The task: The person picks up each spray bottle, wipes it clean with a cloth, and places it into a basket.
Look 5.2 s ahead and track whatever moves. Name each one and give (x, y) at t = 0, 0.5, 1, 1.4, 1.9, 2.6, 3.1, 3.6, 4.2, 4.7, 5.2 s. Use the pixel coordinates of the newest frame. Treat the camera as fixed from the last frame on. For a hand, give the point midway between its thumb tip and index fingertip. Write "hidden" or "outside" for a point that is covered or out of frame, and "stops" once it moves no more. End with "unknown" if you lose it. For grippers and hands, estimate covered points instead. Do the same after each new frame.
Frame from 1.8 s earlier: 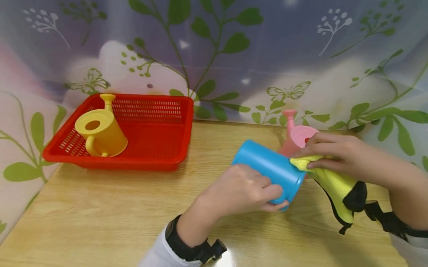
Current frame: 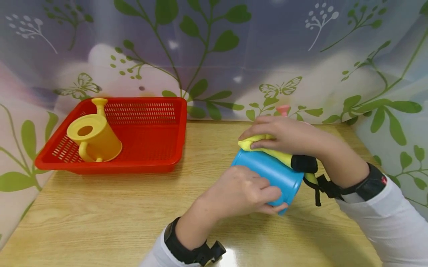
blue watering can: (269, 177) (264, 172) (261, 169) (260, 168) (264, 171) (270, 176) (272, 178) (263, 172) (261, 168) (262, 169) (266, 172)
yellow cloth with black trim: (286, 157) (298, 165) (317, 177) (323, 181) (310, 174) (291, 157) (290, 158) (312, 172) (330, 184) (329, 183) (317, 173)
left hand: (271, 198) (268, 195) (264, 191) (264, 191) (266, 195) (273, 202) (274, 203) (267, 196) (264, 193) (266, 194) (270, 197)
right hand: (245, 145) (259, 151) (281, 156) (290, 157) (275, 152) (251, 142) (249, 142) (267, 150) (288, 156) (287, 155) (270, 150)

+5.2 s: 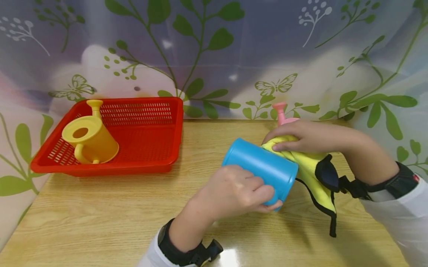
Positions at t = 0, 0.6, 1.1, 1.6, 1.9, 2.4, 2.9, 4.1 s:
blue watering can: (261, 170) (268, 175) (269, 175) (259, 169) (255, 165) (256, 164) (261, 167) (267, 172)
yellow cloth with black trim: (312, 170) (296, 158) (298, 159) (314, 170) (321, 176) (327, 182) (318, 175) (300, 160)
left hand: (265, 195) (272, 203) (272, 203) (262, 193) (260, 190) (260, 190) (265, 194) (271, 200)
right hand: (266, 148) (247, 141) (247, 141) (264, 148) (273, 152) (279, 156) (266, 151) (250, 142)

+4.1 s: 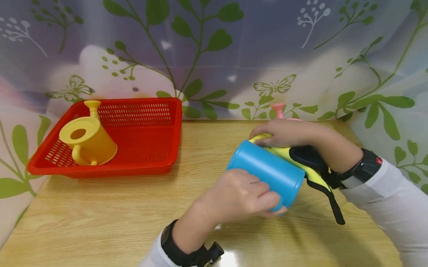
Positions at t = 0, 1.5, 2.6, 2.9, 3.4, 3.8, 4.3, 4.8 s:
blue watering can: (266, 173) (250, 161) (240, 153) (235, 148) (224, 132) (189, 122) (133, 117) (114, 127)
yellow cloth with black trim: (299, 161) (306, 171) (311, 163) (306, 164) (303, 168) (308, 169) (325, 173) (327, 171)
left hand: (271, 201) (255, 187) (245, 175) (239, 162) (210, 139) (167, 129) (111, 126) (99, 130)
right hand: (249, 143) (262, 147) (280, 135) (290, 132) (295, 137) (304, 136) (316, 137) (320, 136)

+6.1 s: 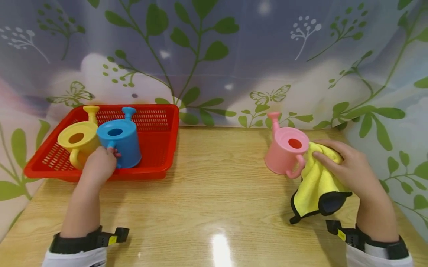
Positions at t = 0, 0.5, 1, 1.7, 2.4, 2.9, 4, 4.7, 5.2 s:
pink watering can: (287, 151) (287, 151) (287, 151) (287, 151) (287, 151) (287, 151) (287, 152) (283, 153) (273, 154)
yellow cloth with black trim: (320, 183) (320, 183) (323, 181) (342, 178) (342, 178) (341, 178) (338, 176) (332, 173) (319, 168)
left hand: (119, 151) (113, 161) (113, 159) (108, 143) (233, 148) (284, 163) (297, 173) (288, 154) (269, 145)
right hand: (309, 148) (309, 148) (316, 147) (338, 143) (335, 142) (334, 142) (333, 141) (327, 140) (319, 140)

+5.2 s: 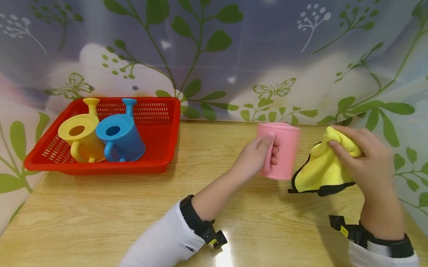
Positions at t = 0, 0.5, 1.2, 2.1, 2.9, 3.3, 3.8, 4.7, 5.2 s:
pink watering can: (278, 151) (252, 148) (246, 145) (237, 141) (244, 150) (242, 150) (237, 144) stops
yellow cloth with black trim: (324, 165) (300, 173) (285, 176) (290, 167) (277, 154) (275, 151) (272, 158) (276, 180) (270, 167)
left hand: (273, 141) (234, 135) (219, 132) (219, 134) (231, 139) (226, 137) (217, 133) stops
right hand: (324, 136) (297, 147) (280, 153) (246, 161) (248, 132) (245, 126) (242, 142) (241, 171) (242, 148)

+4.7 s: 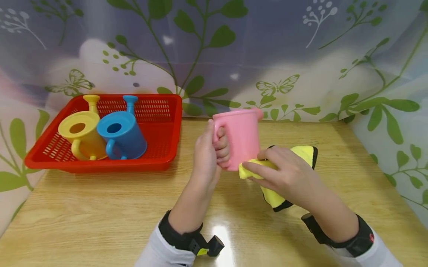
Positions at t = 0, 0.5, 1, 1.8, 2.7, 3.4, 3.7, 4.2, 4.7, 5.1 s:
pink watering can: (239, 139) (240, 142) (243, 143) (240, 142) (240, 139) (243, 143) (247, 146) (250, 148) (245, 144) (242, 141)
yellow cloth with black trim: (281, 179) (275, 165) (274, 147) (274, 159) (283, 189) (283, 186) (277, 165) (280, 152) (276, 161) (275, 175)
left hand: (217, 130) (220, 131) (221, 132) (218, 130) (215, 129) (219, 130) (223, 134) (226, 135) (218, 132) (213, 130)
right hand: (245, 169) (246, 146) (249, 120) (247, 136) (249, 181) (254, 169) (260, 141) (269, 120) (264, 132) (260, 150)

